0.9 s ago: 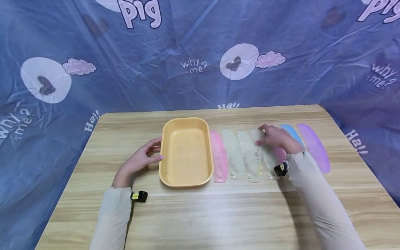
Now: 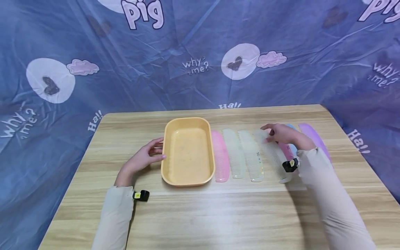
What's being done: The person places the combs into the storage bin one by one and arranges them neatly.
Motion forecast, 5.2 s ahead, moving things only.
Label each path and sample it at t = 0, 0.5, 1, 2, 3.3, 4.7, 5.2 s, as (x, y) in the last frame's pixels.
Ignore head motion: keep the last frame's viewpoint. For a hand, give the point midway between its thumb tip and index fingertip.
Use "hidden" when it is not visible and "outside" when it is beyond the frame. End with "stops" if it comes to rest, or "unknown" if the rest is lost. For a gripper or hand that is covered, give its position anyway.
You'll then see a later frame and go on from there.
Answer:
translucent white comb: (275, 156) (277, 154) (270, 149) (228, 137) (191, 146) (183, 152) (181, 151)
right hand: (269, 135) (275, 131) (273, 123) (236, 112) (201, 123) (192, 132) (188, 131)

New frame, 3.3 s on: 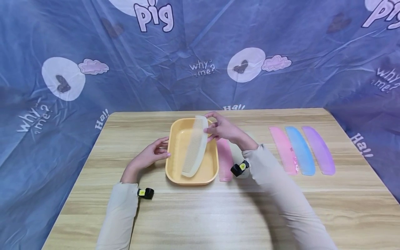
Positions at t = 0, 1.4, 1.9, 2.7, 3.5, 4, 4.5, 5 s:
translucent white comb: (196, 147) (188, 153) (186, 152) (187, 158) stops
right hand: (207, 124) (198, 133) (194, 132) (196, 131) (208, 130) (228, 123) (247, 124) (255, 132)

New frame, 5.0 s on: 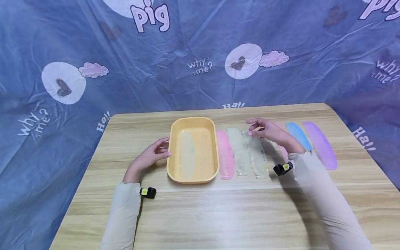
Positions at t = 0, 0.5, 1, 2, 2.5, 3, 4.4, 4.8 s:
right hand: (253, 128) (256, 130) (256, 132) (255, 136) (255, 135) (255, 137) (266, 130) (268, 125)

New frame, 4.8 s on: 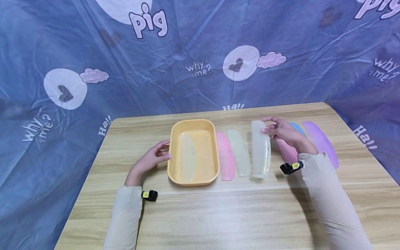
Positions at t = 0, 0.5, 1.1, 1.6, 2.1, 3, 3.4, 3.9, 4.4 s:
translucent white comb with print: (261, 149) (247, 144) (228, 140) (213, 142) (208, 147) (207, 150) (207, 151) (204, 156) (204, 156)
right hand: (266, 125) (253, 119) (236, 114) (221, 118) (214, 122) (210, 129) (210, 130) (211, 129) (213, 128)

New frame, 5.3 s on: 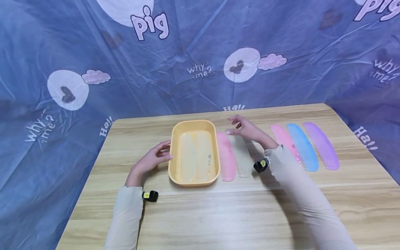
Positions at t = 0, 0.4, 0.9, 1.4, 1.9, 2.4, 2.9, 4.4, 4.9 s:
right hand: (232, 126) (241, 129) (241, 133) (241, 136) (241, 136) (241, 137) (240, 136) (244, 142) (245, 142)

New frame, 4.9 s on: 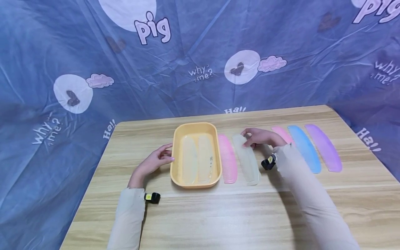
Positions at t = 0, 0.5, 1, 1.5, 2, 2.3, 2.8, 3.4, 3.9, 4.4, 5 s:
translucent white comb: (247, 160) (247, 159) (248, 155) (246, 150) (239, 146) (232, 143) (219, 145) (209, 153) stops
right hand: (247, 143) (250, 141) (254, 135) (255, 130) (250, 124) (244, 121) (230, 124) (219, 133) (217, 133) stops

